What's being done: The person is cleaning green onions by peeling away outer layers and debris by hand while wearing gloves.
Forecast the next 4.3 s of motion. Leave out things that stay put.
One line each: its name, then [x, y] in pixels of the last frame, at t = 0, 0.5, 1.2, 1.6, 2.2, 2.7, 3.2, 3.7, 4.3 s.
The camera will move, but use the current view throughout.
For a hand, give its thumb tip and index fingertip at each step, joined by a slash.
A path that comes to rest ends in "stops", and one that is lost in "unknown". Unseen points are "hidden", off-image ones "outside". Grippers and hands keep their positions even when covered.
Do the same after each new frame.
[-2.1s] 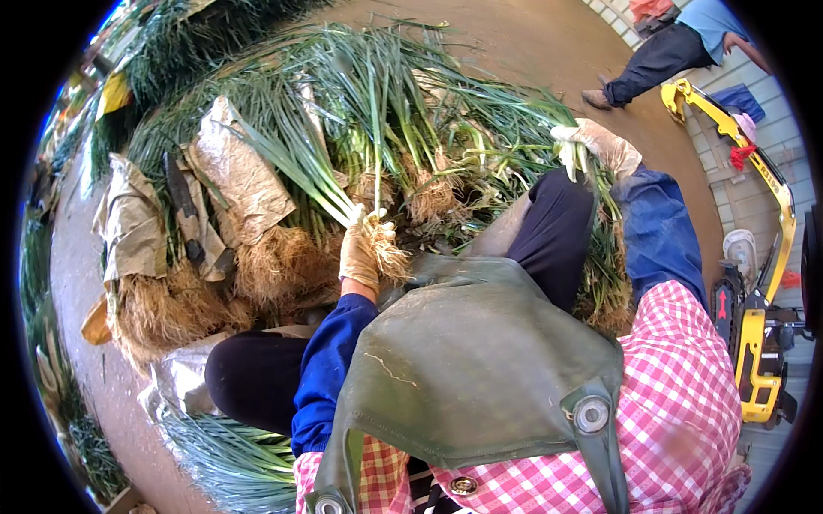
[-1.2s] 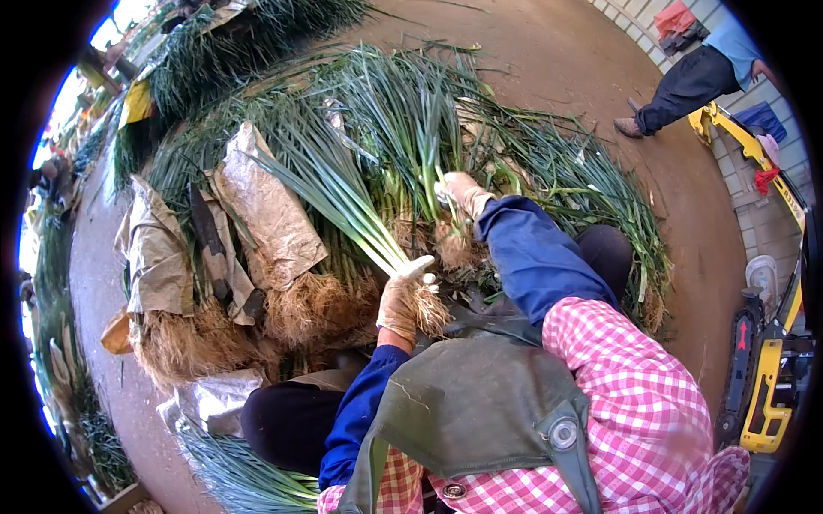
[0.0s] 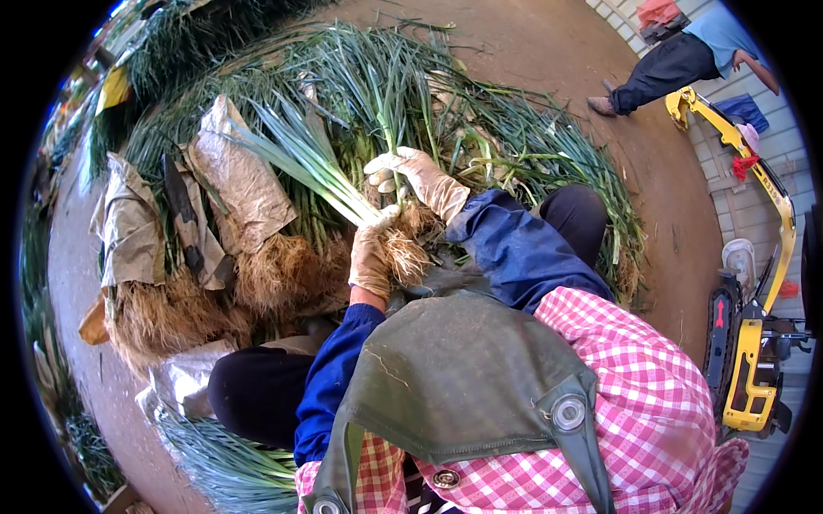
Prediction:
bunch of peeled green onions: [334, 188] [336, 191] [324, 189] [329, 193] [326, 195] [332, 192] [327, 191] [324, 199] [312, 195]
green onion with roots: [391, 141] [406, 130] [395, 149] [373, 172] [356, 182] [369, 175] [367, 176] [361, 177] [347, 173]
thin green onion with roots: hidden hidden hidden hidden [418, 135] [383, 158] [410, 167] [444, 140] [425, 133]
left hand: [390, 213]/[396, 204] [393, 223]/[399, 216] [382, 232]/[377, 229] [383, 229]/[387, 221] [379, 220]/[383, 215] [388, 227]/[392, 222] [376, 224]/[382, 217] [376, 227]/[380, 225] [361, 224]/[367, 218]
right hand: [386, 155]/[373, 166] [401, 143]/[393, 151] [394, 180]/[409, 178] [366, 200]/[373, 199] [413, 158]/[422, 157] [368, 179]/[367, 187] [403, 189]/[393, 200] [438, 143]/[427, 157] [395, 176]/[400, 181]

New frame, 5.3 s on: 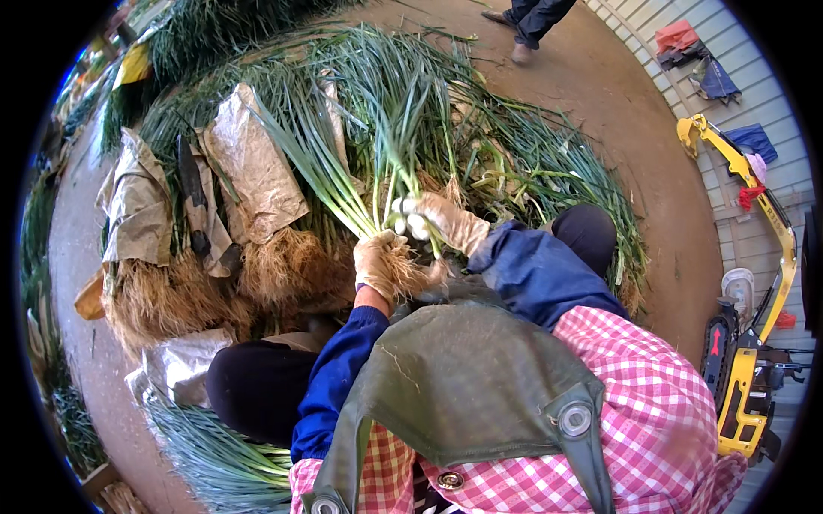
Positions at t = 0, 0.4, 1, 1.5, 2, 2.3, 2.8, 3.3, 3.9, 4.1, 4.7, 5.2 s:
bunch of peeled green onions: [339, 197] [342, 193] [336, 202] [348, 193] [344, 194] [345, 194] [349, 195] [342, 196] [305, 182] [314, 199] [327, 200] [336, 202]
thin green onion with roots: [449, 144] [449, 144] [449, 144] [466, 147] [398, 197] [459, 156] [425, 161] [458, 150] hidden hidden hidden hidden
green onion with roots: [408, 180] [424, 159] [400, 198] [383, 187] [378, 191] [380, 187] [385, 187] [379, 189] hidden hidden hidden hidden
left hand: [390, 232]/[390, 230] [384, 225]/[394, 223] [383, 236]/[391, 232] [387, 227]/[392, 221] [386, 227]/[392, 219] [386, 226]/[393, 220] [391, 225]/[399, 224] [383, 229]/[395, 225] [351, 207]/[357, 197] [368, 226]/[371, 219] [378, 225]/[380, 223] [383, 230]/[395, 227]
right hand: [402, 205]/[394, 213] [416, 181]/[407, 186] [407, 222]/[407, 235] [452, 167]/[459, 173] [398, 231]/[403, 231] [444, 164]/[426, 175] [400, 180]/[396, 187] [441, 161]/[437, 172] [635, 229]/[644, 227] [507, 156]/[516, 163] [406, 171]/[412, 177] [409, 172]/[402, 173]

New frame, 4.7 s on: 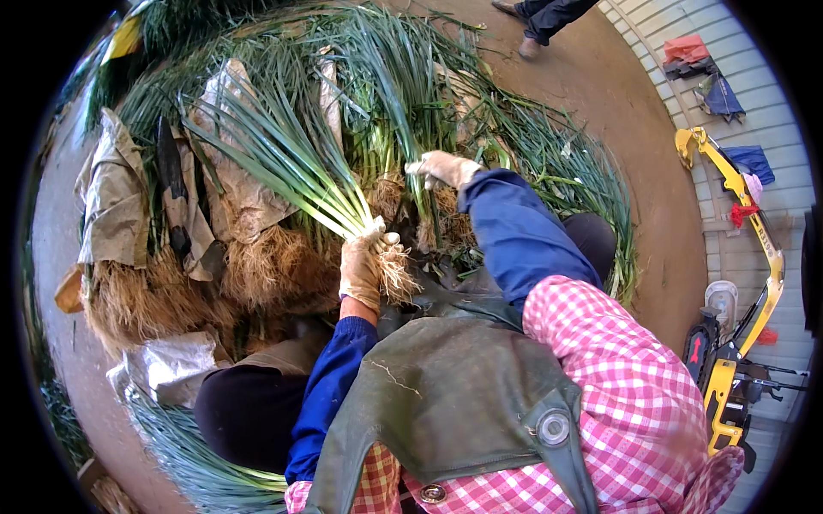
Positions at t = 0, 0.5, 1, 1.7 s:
bunch of peeled green onions: [321, 195] [331, 197] [337, 200] [351, 188]
slender green onion: [411, 154] [410, 172] [404, 176] [659, 213]
left hand: [377, 226]/[379, 223] [382, 231]/[395, 228] [391, 230]/[396, 226] [405, 228]/[410, 221]
right hand: [408, 165]/[413, 172] [413, 168]/[404, 168] [414, 175]/[404, 180] [656, 209]/[648, 213]

